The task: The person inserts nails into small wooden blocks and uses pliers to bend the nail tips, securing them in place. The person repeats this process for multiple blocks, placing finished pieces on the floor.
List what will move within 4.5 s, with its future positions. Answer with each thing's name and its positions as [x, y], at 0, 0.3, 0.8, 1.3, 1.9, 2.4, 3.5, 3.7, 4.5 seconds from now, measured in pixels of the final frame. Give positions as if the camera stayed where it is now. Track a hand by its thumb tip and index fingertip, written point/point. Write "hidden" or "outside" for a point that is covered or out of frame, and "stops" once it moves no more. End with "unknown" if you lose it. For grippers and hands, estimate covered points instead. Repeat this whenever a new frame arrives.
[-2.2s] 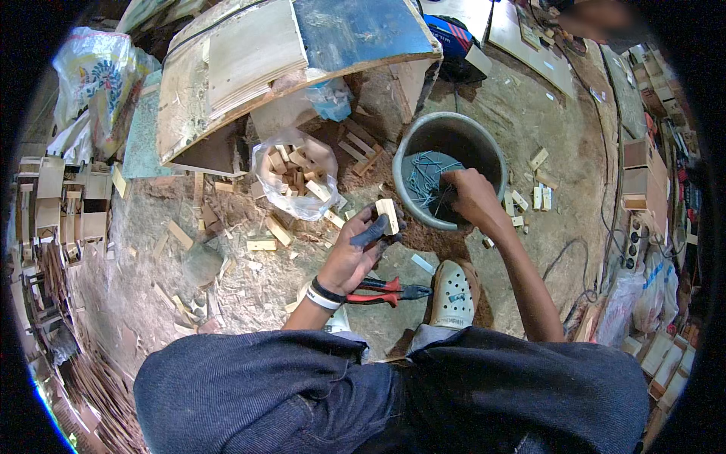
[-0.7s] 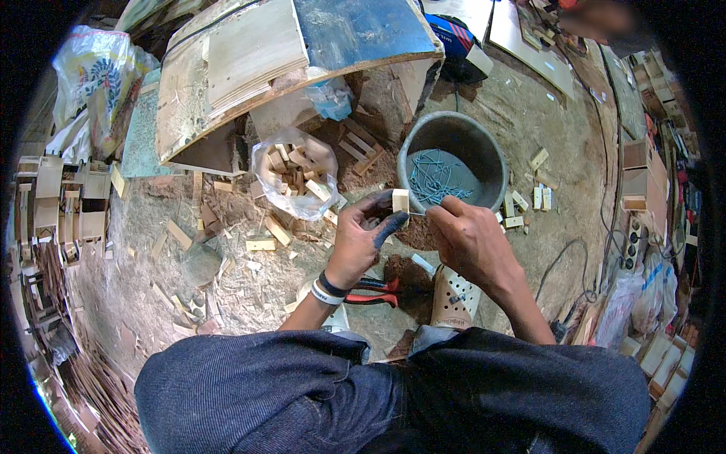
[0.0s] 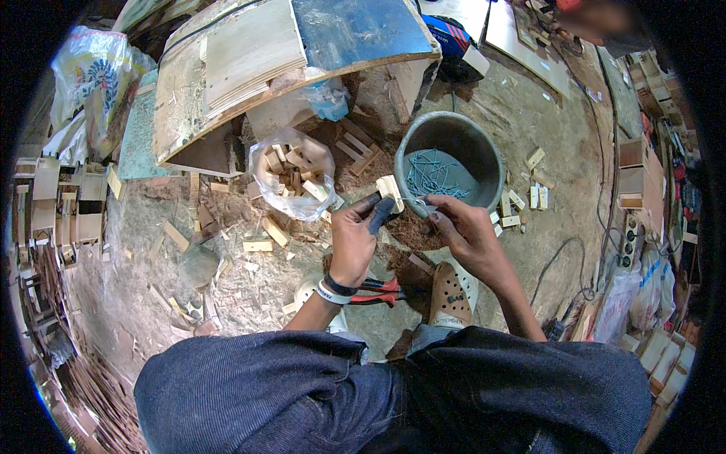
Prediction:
small wooden block: [389, 193] [402, 177] [409, 173] [440, 217] [492, 234] [492, 234] hidden hidden hidden
small wooden block: [327, 217] [327, 217] [327, 217] [327, 217] [327, 217] hidden [379, 220] [378, 219] [387, 232]
metal nail: [413, 200] [442, 189] hidden hidden hidden hidden hidden hidden hidden
metal nail: hidden hidden hidden hidden hidden [455, 174] [407, 218] [407, 221] [417, 230]
left hand: [390, 203]/[392, 197] [401, 185]/[408, 180] [407, 182]/[413, 176] [427, 223]/[420, 190] [391, 188]/[392, 187] [344, 235]/[354, 216] [364, 220]/[378, 200] [370, 221]/[376, 201] [382, 241]/[385, 214]
right hand: [433, 220]/[425, 201] [456, 197]/[449, 189] [467, 179]/[467, 167] [450, 236]/[444, 217] [481, 209]/[478, 199] [455, 181]/[452, 176] [433, 216]/[432, 210] [435, 226]/[434, 223] [438, 233]/[442, 230]

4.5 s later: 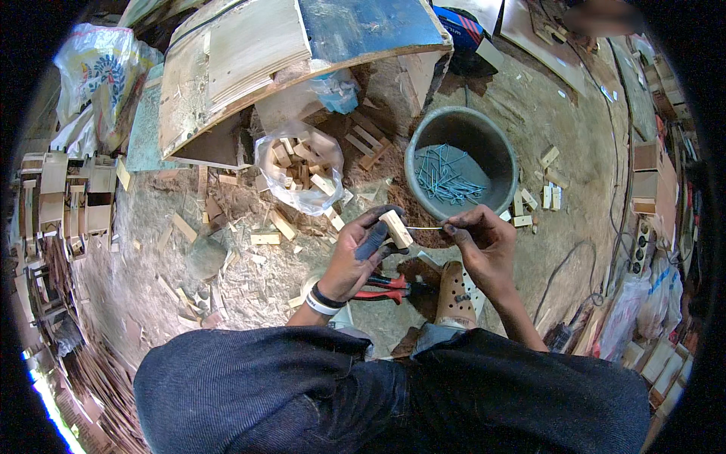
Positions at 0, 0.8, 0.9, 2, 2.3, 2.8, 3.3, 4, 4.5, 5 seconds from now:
small wooden block: [396, 229] [402, 244] [407, 250] hidden hidden hidden hidden hidden hidden hidden
small wooden block: [334, 218] [334, 218] [334, 218] [370, 212] [380, 210] [410, 200] [419, 201] [421, 200] [416, 201] [412, 200]
metal nail: [427, 228] [416, 245] [416, 245] hidden hidden hidden hidden hidden hidden hidden
metal nail: hidden hidden hidden hidden [476, 171] [485, 170] [436, 208] [438, 210] [443, 206] [478, 188]
left hand: [391, 238]/[395, 210] [400, 243]/[407, 226] [403, 251]/[411, 232] [359, 223]/[355, 205] [380, 214]/[381, 190] [402, 204]/[408, 181] [406, 208]/[414, 189] [422, 216]/[419, 193] [411, 210]/[412, 185] [396, 201]/[397, 194]
right hand: [447, 231]/[452, 229] [425, 254]/[427, 245] [424, 256]/[427, 247] [469, 182]/[464, 181] [484, 187]/[479, 174] [490, 173]/[481, 160] [445, 213]/[443, 201] [444, 206]/[447, 181] [457, 210]/[453, 195] [484, 194]/[469, 178]

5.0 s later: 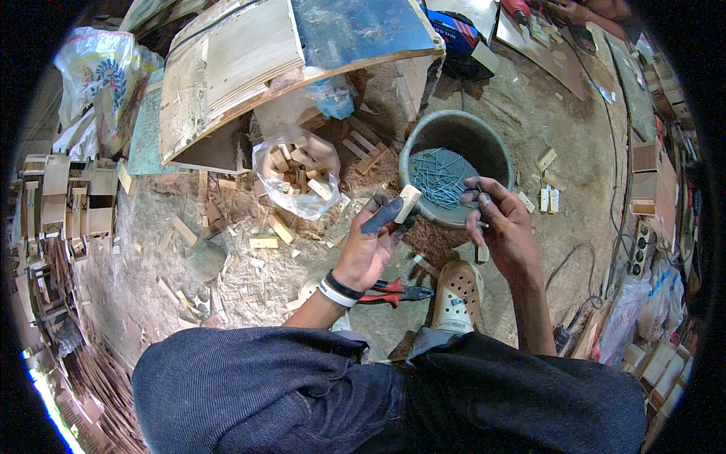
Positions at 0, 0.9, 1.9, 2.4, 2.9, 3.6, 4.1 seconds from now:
small wooden block: [406, 204] [423, 209] hidden hidden hidden hidden hidden
small wooden block: [320, 188] [320, 188] [320, 188] [308, 184] [294, 178] [418, 195] [422, 203]
metal nail: [473, 192] [436, 214] hidden hidden hidden hidden hidden
metal nail: hidden hidden hidden hidden [456, 177] [473, 175] [451, 191]
left hand: [391, 205]/[392, 198] [414, 221]/[414, 196] [405, 235]/[394, 208] [313, 195]/[320, 174] [302, 188]/[289, 175] [417, 204]/[426, 191] [415, 210]/[426, 192]
right hand: [478, 197]/[464, 181] [442, 223]/[446, 212] [493, 224]/[487, 209] [451, 198]/[437, 164] [464, 183]/[462, 176] [475, 179]/[470, 167] [449, 193]/[459, 186]

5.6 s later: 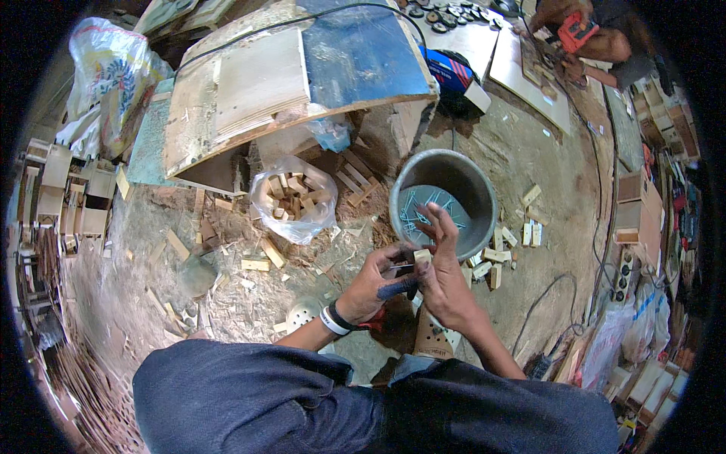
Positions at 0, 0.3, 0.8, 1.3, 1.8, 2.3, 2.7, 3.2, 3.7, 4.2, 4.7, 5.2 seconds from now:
small wooden block: hidden hidden hidden [294, 205] [378, 239] [382, 242] [399, 251] [493, 256] hidden hidden hidden hidden
small wooden block: hidden hidden hidden hidden hidden hidden hidden hidden hidden [309, 213] [383, 237] [386, 237]
metal nail: hidden hidden hidden [453, 212] [395, 241] [400, 242] hidden hidden hidden hidden hidden hidden
metal nail: hidden hidden hidden hidden hidden hidden hidden hidden hidden [456, 203] [395, 241] [399, 243]
left hand: [412, 271]/[418, 248] [412, 261]/[411, 240] [307, 217]/[309, 200] [293, 210]/[290, 197] [367, 246]/[377, 226] [382, 245]/[383, 231] [394, 263]/[394, 241] [350, 232]/[345, 217] [305, 223]/[307, 208] [301, 215]/[307, 199] [379, 242]/[389, 228] [381, 244]/[391, 231]
right hand: [418, 252]/[433, 204] [468, 266]/[461, 255] [436, 224]/[432, 198] [462, 217]/[452, 205] [404, 254]/[403, 239] [405, 255]/[413, 246] [392, 262]/[402, 213] [499, 255]/[494, 239] [437, 222]/[425, 215] [457, 211]/[446, 194] [403, 250]/[408, 242] [406, 254]/[414, 245]

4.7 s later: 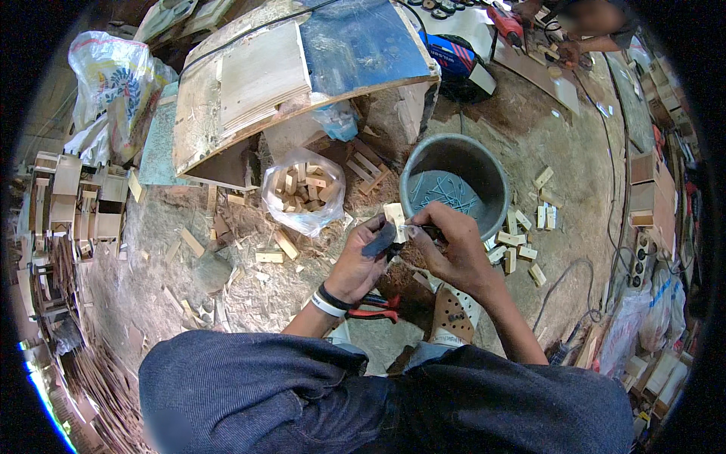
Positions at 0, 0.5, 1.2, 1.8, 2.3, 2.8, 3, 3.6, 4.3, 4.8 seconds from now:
small wooden block: [395, 222] [397, 223] [391, 214] [427, 237] hidden hidden hidden hidden hidden hidden
small wooden block: hidden hidden hidden hidden hidden [332, 196] [372, 203] [417, 227] hidden hidden
metal nail: [406, 226] [410, 228] [419, 213] hidden hidden hidden hidden hidden hidden hidden
metal nail: hidden hidden hidden hidden hidden [448, 197] [462, 194] [444, 209] hidden hidden
left hand: [390, 228]/[400, 214] [393, 230]/[403, 216] [397, 236]/[394, 209] [425, 259]/[427, 242] [311, 196]/[313, 185] [332, 202]/[330, 187] [367, 213]/[367, 192] [412, 233]/[424, 218] [434, 250]/[431, 216] [266, 179]/[251, 175]
right hand: [414, 235]/[419, 226] [418, 239]/[425, 229] [420, 224]/[428, 219] [418, 244]/[426, 190] [485, 221]/[479, 192] [459, 204]/[450, 189] [470, 201]/[462, 187] [447, 206]/[463, 209] [464, 238]/[454, 212] [468, 215]/[463, 188]

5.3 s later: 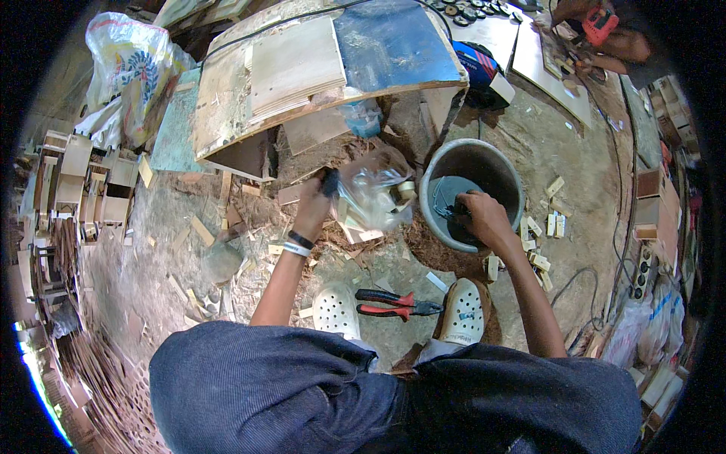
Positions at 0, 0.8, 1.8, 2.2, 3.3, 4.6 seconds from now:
clear plastic bag: [370, 193] [355, 206] [309, 208] [331, 210] [288, 243] hidden
metal nail: hidden [459, 196] [467, 195] [466, 193] [470, 183] [470, 180]
left hand: [331, 185]/[330, 172] [324, 218]/[319, 197] [280, 183]/[294, 187] [327, 228]/[325, 211] [238, 205]/[237, 194] [293, 229]/[287, 215]
right hand: [465, 216]/[461, 203] [463, 202]/[461, 191] [478, 209]/[474, 188] [473, 201]/[471, 192] [475, 180]/[466, 176] [476, 187]/[462, 176]

